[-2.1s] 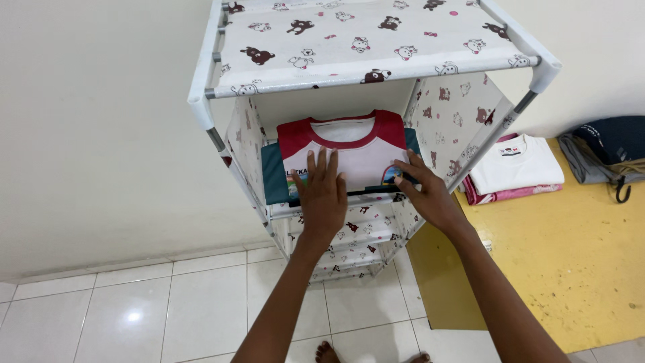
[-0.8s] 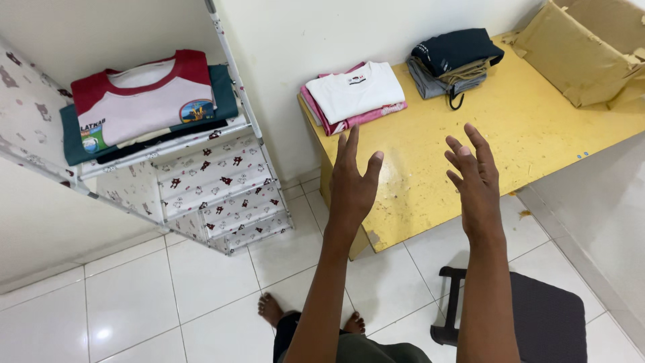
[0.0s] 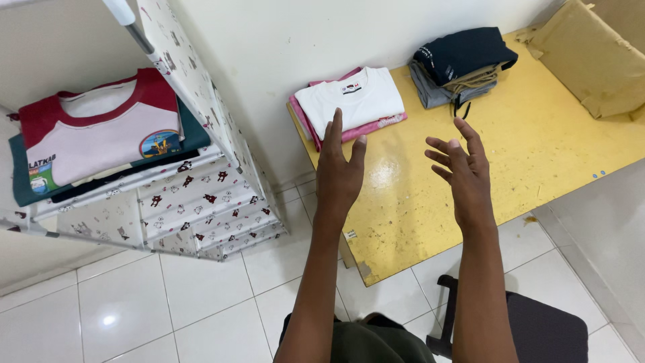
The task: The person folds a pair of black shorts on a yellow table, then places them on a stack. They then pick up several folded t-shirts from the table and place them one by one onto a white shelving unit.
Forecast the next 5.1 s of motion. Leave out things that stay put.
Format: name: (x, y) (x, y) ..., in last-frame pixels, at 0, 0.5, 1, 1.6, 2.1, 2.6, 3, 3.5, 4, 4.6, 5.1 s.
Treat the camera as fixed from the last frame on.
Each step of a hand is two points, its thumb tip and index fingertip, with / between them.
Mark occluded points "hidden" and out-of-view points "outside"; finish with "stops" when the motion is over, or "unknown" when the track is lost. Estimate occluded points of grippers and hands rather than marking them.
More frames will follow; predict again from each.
folded white t-shirt: (352, 102) (352, 102) (352, 102) (352, 102) (347, 94) (346, 91) (358, 76) (398, 55) (410, 57) (381, 93) (348, 170)
left hand: (364, 136)/(336, 107) (364, 105)/(335, 91) (335, 125)/(315, 125) (302, 139)/(305, 144) (304, 122)/(307, 136) (302, 113)/(297, 121) (313, 102)/(298, 91) (340, 81)/(320, 74) (354, 84)/(322, 72) (316, 116)/(279, 100) (285, 179)/(243, 159)
right hand: (453, 142)/(457, 121) (446, 93)/(440, 84) (425, 81)/(417, 83) (386, 107)/(387, 113) (379, 96)/(383, 109) (372, 87)/(379, 86) (381, 84)/(385, 66) (420, 70)/(420, 50) (430, 64)/(435, 44) (422, 87)/(427, 64) (405, 144)/(412, 118)

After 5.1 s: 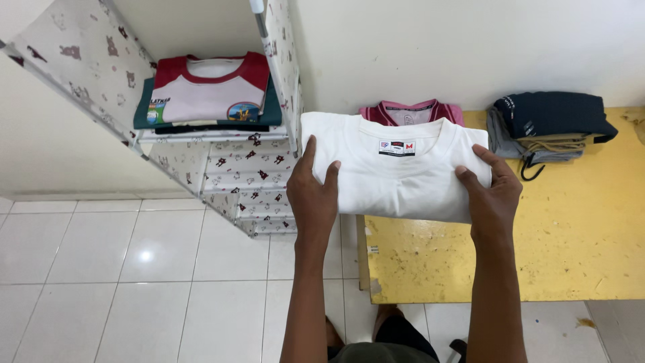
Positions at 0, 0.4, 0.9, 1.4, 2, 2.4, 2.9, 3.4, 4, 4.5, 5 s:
folded white t-shirt: (395, 169) (388, 175) (347, 179) (219, 192) (192, 168) (179, 140) (184, 81) (203, 79) (199, 83) (211, 87) (212, 87)
left hand: (339, 166)/(311, 140) (330, 175)/(299, 151) (287, 180)/(255, 158) (150, 192)/(120, 166) (131, 173)/(100, 151) (122, 141)/(95, 122) (136, 69)/(114, 53) (156, 73)/(141, 61) (173, 78)/(153, 53) (190, 95)/(176, 77) (190, 91)/(178, 71)
right hand: (457, 169)/(473, 148) (449, 172)/(464, 149) (410, 173)/(424, 148) (284, 189)/(302, 164) (253, 166)/(267, 136) (236, 143)/(243, 116) (236, 83)/(242, 61) (252, 75)/(256, 57) (233, 74)/(243, 52) (217, 80)/(251, 56) (231, 66)/(270, 54)

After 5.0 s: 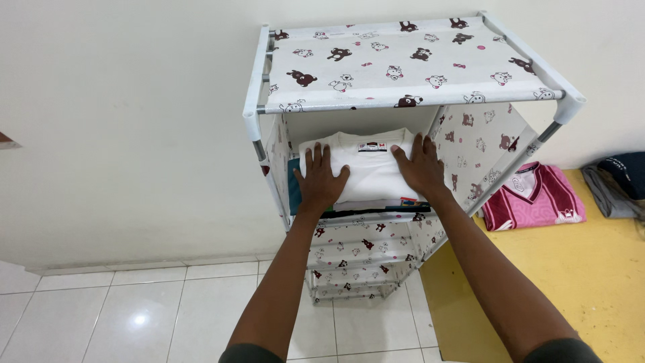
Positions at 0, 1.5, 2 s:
left hand: (346, 171)/(325, 150) (361, 208)/(355, 166) (359, 203)/(353, 164)
right hand: (394, 148)/(421, 134) (419, 202)/(407, 162) (421, 201)/(415, 164)

